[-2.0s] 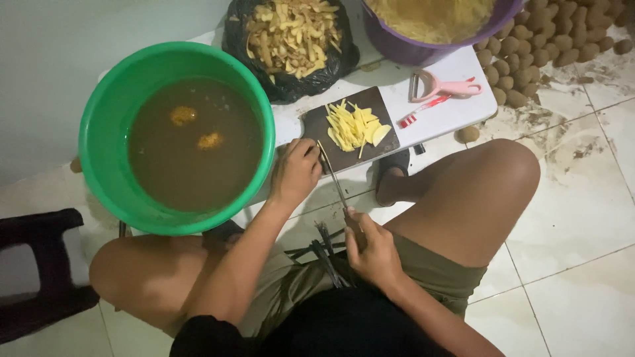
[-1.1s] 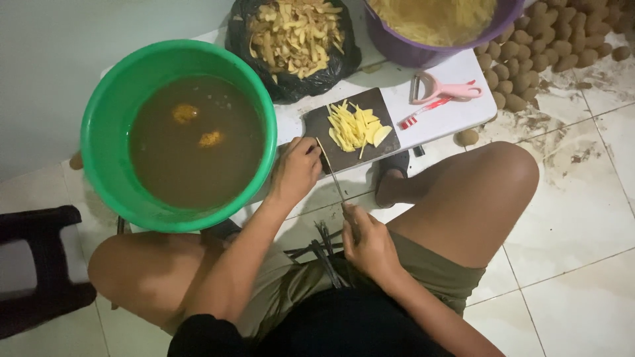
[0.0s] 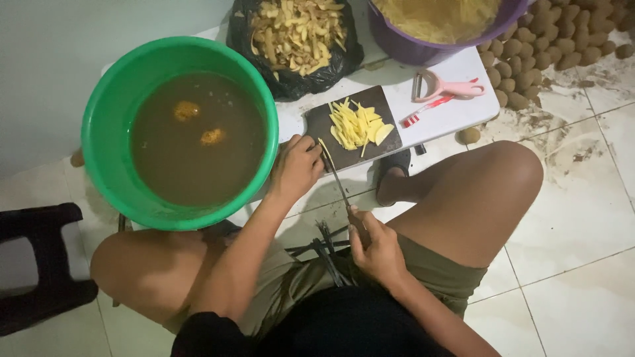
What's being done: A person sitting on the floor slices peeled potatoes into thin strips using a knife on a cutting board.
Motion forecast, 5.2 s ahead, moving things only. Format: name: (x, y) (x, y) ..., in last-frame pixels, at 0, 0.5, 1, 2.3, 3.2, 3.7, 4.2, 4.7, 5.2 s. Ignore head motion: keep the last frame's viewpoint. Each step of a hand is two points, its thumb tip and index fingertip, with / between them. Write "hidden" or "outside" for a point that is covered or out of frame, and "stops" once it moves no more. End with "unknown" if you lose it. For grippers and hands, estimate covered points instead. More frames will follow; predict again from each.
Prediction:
kitchen knife: (342, 191) (343, 193) (341, 192) (364, 188) (355, 186) (345, 182) (362, 176) (407, 152) (403, 156)
yellow potato slice: (322, 147) (322, 149) (322, 149) (337, 143) hidden hidden hidden hidden hidden
yellow potato slice: (384, 134) (384, 134) (384, 134) (384, 134) (384, 134) (384, 134) (384, 134) (361, 136) (338, 138)
left hand: (319, 157)/(321, 149) (318, 158)/(322, 151) (318, 157)/(321, 151) (355, 178)/(342, 161) (355, 163)/(339, 144) (318, 145)/(318, 116) (329, 145)/(323, 118) (373, 141)/(377, 120) (375, 141)/(377, 136)
right hand: (356, 227)/(353, 211) (353, 228)/(351, 213) (349, 227)/(348, 214) (369, 218)/(378, 194) (363, 218)/(374, 194) (365, 216)/(366, 197) (377, 206)/(379, 186) (414, 200)/(413, 182) (412, 200)/(412, 183)

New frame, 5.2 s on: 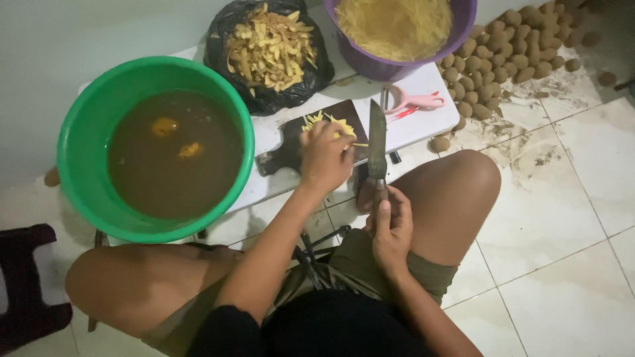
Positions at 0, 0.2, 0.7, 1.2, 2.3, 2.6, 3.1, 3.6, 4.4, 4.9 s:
kitchen knife: (377, 162) (358, 175) (336, 189) (333, 189) (324, 190) (324, 191) (321, 191) (321, 193) (322, 192) (327, 193)
yellow potato slice: (315, 148) (307, 149) (299, 159) stops
left hand: (351, 150)/(353, 144) (306, 160)/(305, 153) (293, 161)/(300, 156) (296, 166)/(299, 154) (299, 165)/(300, 157) stops
right hand: (388, 203)/(386, 187) (366, 207)/(370, 191) (348, 217)/(353, 197) (344, 218)/(352, 198) (339, 226)/(340, 204) (339, 225)/(339, 202) (337, 224)/(338, 203) (330, 228)/(333, 210) (333, 228)/(333, 212) (337, 231)/(339, 215)

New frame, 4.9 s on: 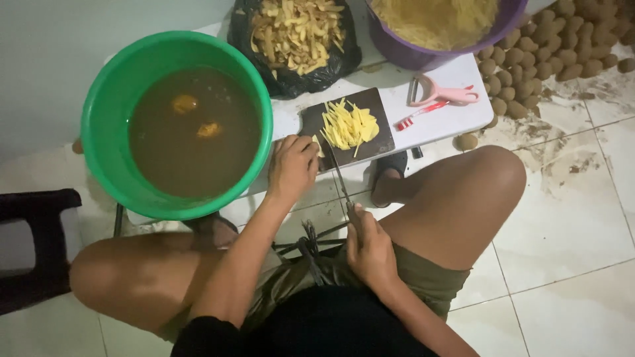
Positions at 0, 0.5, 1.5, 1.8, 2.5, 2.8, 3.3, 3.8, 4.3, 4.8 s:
right hand: (350, 226)/(354, 210) (341, 221)/(346, 205) (343, 222)/(346, 206) (345, 222)/(347, 207) (340, 218)/(344, 204) (344, 224)/(347, 207) (345, 220)/(350, 203) (343, 222)/(345, 207) (341, 218)/(345, 206) (348, 226)/(352, 210)

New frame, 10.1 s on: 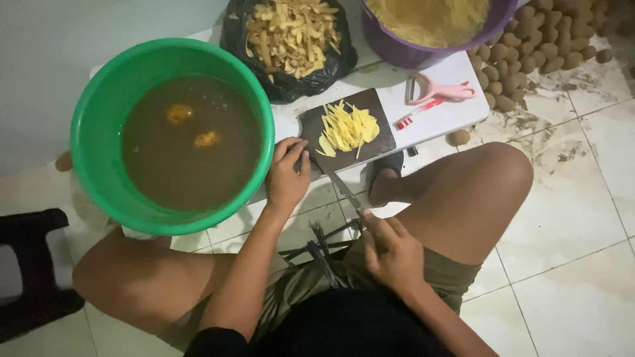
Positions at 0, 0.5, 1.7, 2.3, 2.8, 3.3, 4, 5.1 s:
kitchen knife: (351, 198) (362, 201) (373, 194) (367, 179) (403, 153) (402, 151) (402, 150) (395, 156)
left hand: (306, 151)/(308, 142) (306, 153)/(307, 143) (320, 158)/(317, 149) (320, 157)/(317, 147) (347, 145)/(352, 135) (356, 135)/(366, 117) (369, 114)/(377, 107) (348, 105)/(344, 97)
right hand: (365, 235)/(364, 220) (379, 234)/(374, 218) (393, 229)/(389, 214) (382, 209)/(377, 197) (415, 196)/(420, 178) (410, 196)/(417, 178) (410, 196)/(417, 176) (406, 197)/(412, 179)

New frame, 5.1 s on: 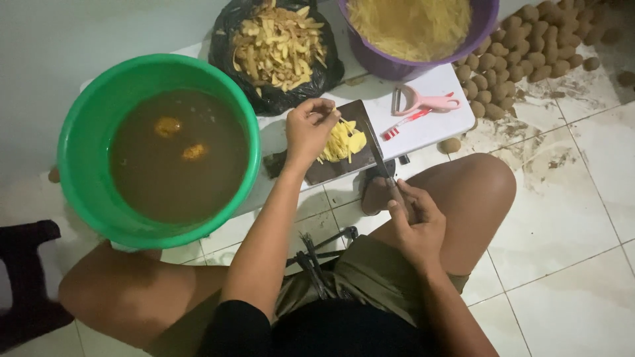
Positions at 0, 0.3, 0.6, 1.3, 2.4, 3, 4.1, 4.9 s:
kitchen knife: (382, 165) (383, 163) (384, 166) (385, 161) (386, 158) (390, 158) stops
small potato slice: (328, 115) (317, 123) (312, 137) (301, 164) stops
yellow potato slice: (356, 143) (356, 143) (356, 143) hidden (296, 143) (300, 149) stops
yellow potato slice: hidden hidden hidden hidden (357, 138) hidden (300, 144) (295, 144)
left hand: (337, 116)/(332, 108) (319, 128)/(321, 119) (304, 163)/(311, 159) (349, 144)/(358, 130) (300, 141)/(297, 127) (353, 149)/(366, 137) (299, 148)/(304, 133) (349, 121)/(356, 109)

